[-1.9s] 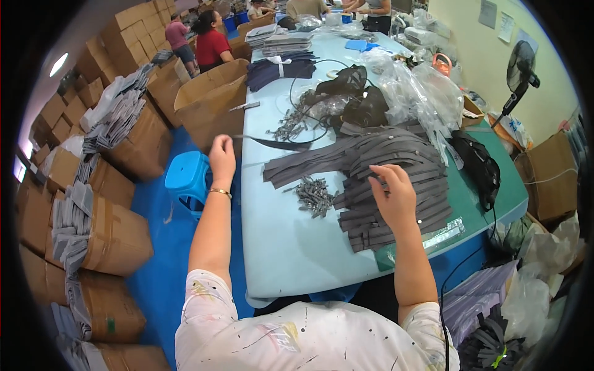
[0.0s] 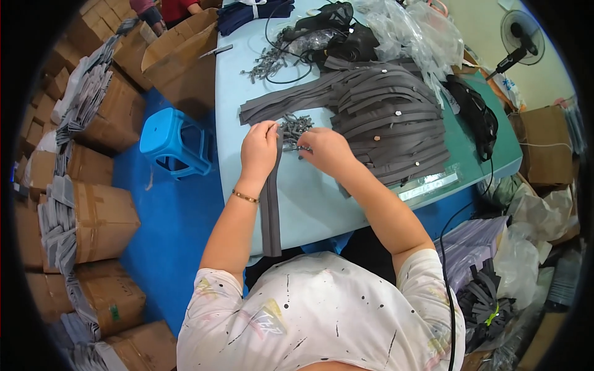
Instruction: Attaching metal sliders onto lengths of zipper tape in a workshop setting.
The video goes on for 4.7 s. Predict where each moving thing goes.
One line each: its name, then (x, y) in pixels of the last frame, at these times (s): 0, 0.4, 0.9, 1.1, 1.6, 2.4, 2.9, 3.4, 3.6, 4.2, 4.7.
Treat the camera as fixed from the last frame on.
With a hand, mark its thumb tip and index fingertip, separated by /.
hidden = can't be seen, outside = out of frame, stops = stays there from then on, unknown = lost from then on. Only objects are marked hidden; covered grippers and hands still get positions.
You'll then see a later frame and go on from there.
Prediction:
grey zipper tape: (269, 193) (280, 199) (281, 199) (280, 199) (282, 200) (283, 196) (285, 198) stops
metal zipper slider: (302, 147) (302, 137) (292, 140) (291, 141) (295, 139) (290, 138) (284, 138) (290, 149) (289, 149) (292, 143) (292, 142)
left hand: (272, 129)/(275, 126) (280, 141)/(283, 140) (288, 143)/(290, 139) (286, 143)/(287, 139) (290, 146)/(292, 142) (288, 143)/(285, 137) (281, 140)/(281, 132) (285, 151)/(290, 144) (285, 152)/(289, 147) (285, 148)/(286, 145) (287, 148)/(286, 144)
right hand: (304, 153)/(304, 147) (306, 139)/(306, 136) (297, 143)/(295, 137) (296, 145)/(296, 138) (302, 133)/(300, 133) (298, 137)/(294, 125) (290, 142)/(291, 139) (295, 153)/(297, 151) (294, 153)/(300, 150) (296, 149)/(291, 136) (297, 148)/(291, 138)

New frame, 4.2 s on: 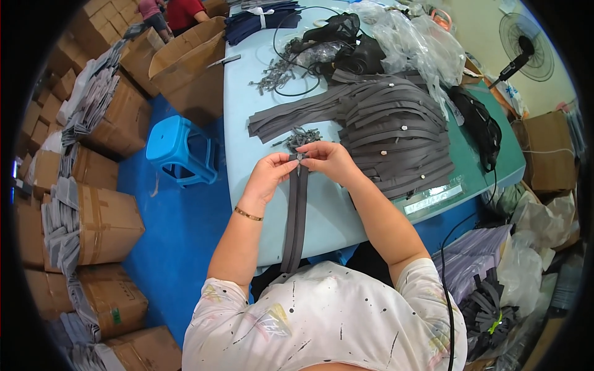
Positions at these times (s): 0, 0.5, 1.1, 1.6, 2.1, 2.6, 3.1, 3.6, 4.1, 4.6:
grey zipper tape: (296, 211) (296, 211) (296, 209) (295, 209) (290, 211) (290, 212) (290, 211) (291, 209) (410, 118) (399, 116)
left hand: (293, 162)/(293, 158) (294, 161)/(294, 157) (301, 162)/(304, 165) (298, 160)/(302, 164) (298, 161)/(302, 165) (297, 165)/(301, 168) (300, 163)/(304, 167) (300, 160)/(297, 147) (385, 141)/(375, 142) (267, 113)/(267, 112)
right hand: (304, 162)/(299, 149) (305, 161)/(298, 152) (305, 159)/(299, 148) (304, 159)/(298, 148) (304, 156)/(299, 148) (303, 158)/(302, 154) (304, 159)/(305, 154) (306, 152)/(305, 150) (442, 91)/(438, 90) (411, 112)/(418, 100)

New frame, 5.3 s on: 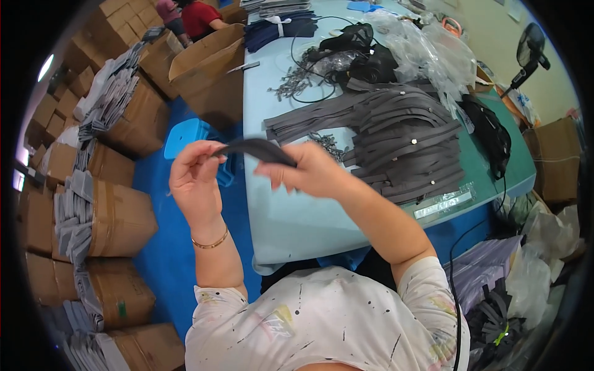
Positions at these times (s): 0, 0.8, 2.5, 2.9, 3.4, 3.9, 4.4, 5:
grey zipper tape: (258, 148) (306, 232) (313, 215) (312, 214) (309, 215) (307, 211) (313, 212) (314, 216)
metal zipper slider: hidden hidden (314, 162) (313, 163) (291, 157) (306, 159) (313, 163) (313, 165)
left hand: (215, 166)/(204, 142) (308, 198)/(309, 192) (311, 168)/(314, 167) (312, 169)/(315, 168) (289, 158)/(288, 148) (302, 163)/(305, 153) (309, 169)/(313, 160) (309, 169)/(310, 166)
right hand: (262, 172)/(264, 176) (319, 198)/(316, 191) (320, 159)/(316, 156) (318, 166)/(314, 159) (319, 165)/(321, 159) (311, 163)/(313, 160) (318, 167)/(320, 159) (318, 170)/(312, 160)

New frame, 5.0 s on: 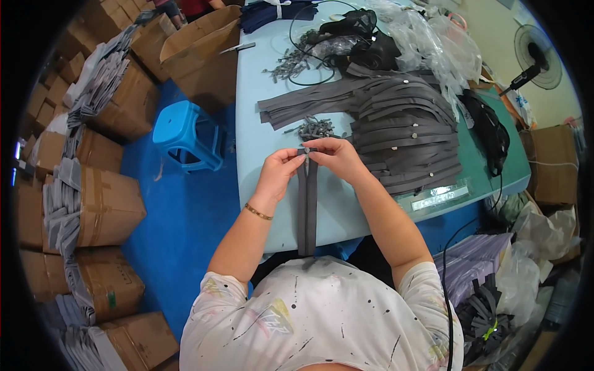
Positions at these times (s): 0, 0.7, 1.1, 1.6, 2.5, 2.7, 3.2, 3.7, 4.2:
grey zipper tape: (307, 204) (307, 201) (305, 202) (300, 204) (297, 209) stops
left hand: (302, 155)/(303, 152) (309, 160)/(312, 161) (307, 157)/(313, 160) (305, 158)/(310, 160) (307, 162)/(308, 162) (307, 164)/(308, 164) (308, 162)/(311, 165) stops

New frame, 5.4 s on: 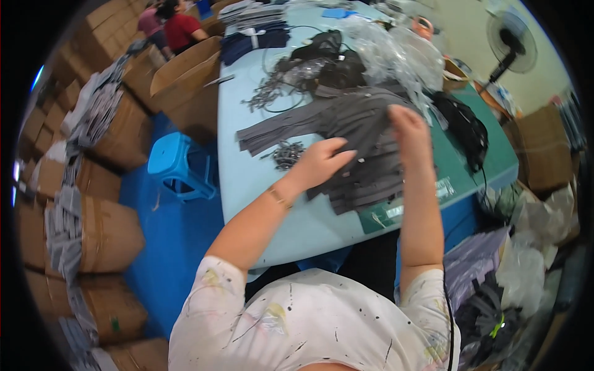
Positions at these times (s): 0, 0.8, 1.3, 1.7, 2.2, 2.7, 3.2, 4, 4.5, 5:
grey zipper tape: hidden (284, 119) (242, 135) (237, 168) (271, 230) (245, 243) (277, 219) stops
left hand: (352, 155)/(345, 153) (241, 131)/(232, 124) (201, 149)/(186, 134) (214, 175)/(208, 150) (269, 190)/(267, 183) (294, 227)/(296, 222) (284, 177)/(286, 179) (285, 183)/(287, 181) stops
right hand: (393, 109)/(390, 107) (330, 161)/(332, 145) (275, 175)/(272, 156) (233, 191)/(226, 190) (276, 189)/(276, 177) (300, 208)/(297, 209) (302, 172)/(303, 167) (296, 175)/(294, 171) stops

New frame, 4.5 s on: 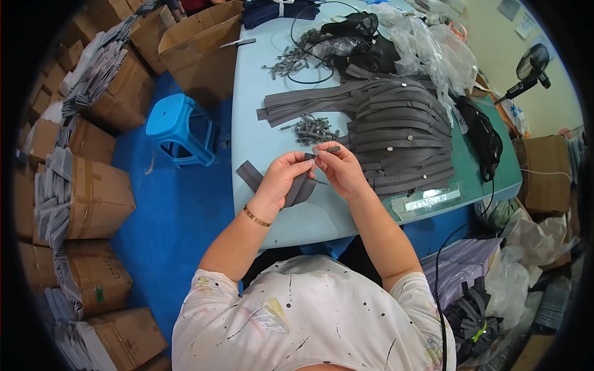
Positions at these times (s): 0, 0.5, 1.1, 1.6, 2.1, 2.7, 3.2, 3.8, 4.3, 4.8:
grey zipper tape: (293, 198) (293, 197) (292, 183) (294, 192) (295, 196) (295, 198) (300, 198) (302, 199) stops
metal zipper slider: (315, 157) (312, 155) (298, 146) (314, 161) (317, 169) (317, 170) (321, 168) (319, 172) stops
left hand: (309, 162)/(312, 159) (307, 160)/(310, 156) (293, 152)/(296, 139) (304, 167)/(309, 155) (311, 172)/(314, 165) (312, 174)/(313, 171) (316, 173)/(318, 175) (318, 183)/(320, 184) (318, 181)/(320, 182) (319, 185)/(320, 189)
right hand: (323, 153)/(321, 148) (320, 156)/(317, 150) (323, 157)/(329, 148) (316, 170)/(320, 158) (322, 176)/(324, 165) (322, 177)/(319, 164) (326, 176)/(322, 164) (324, 179)/(320, 167) stops

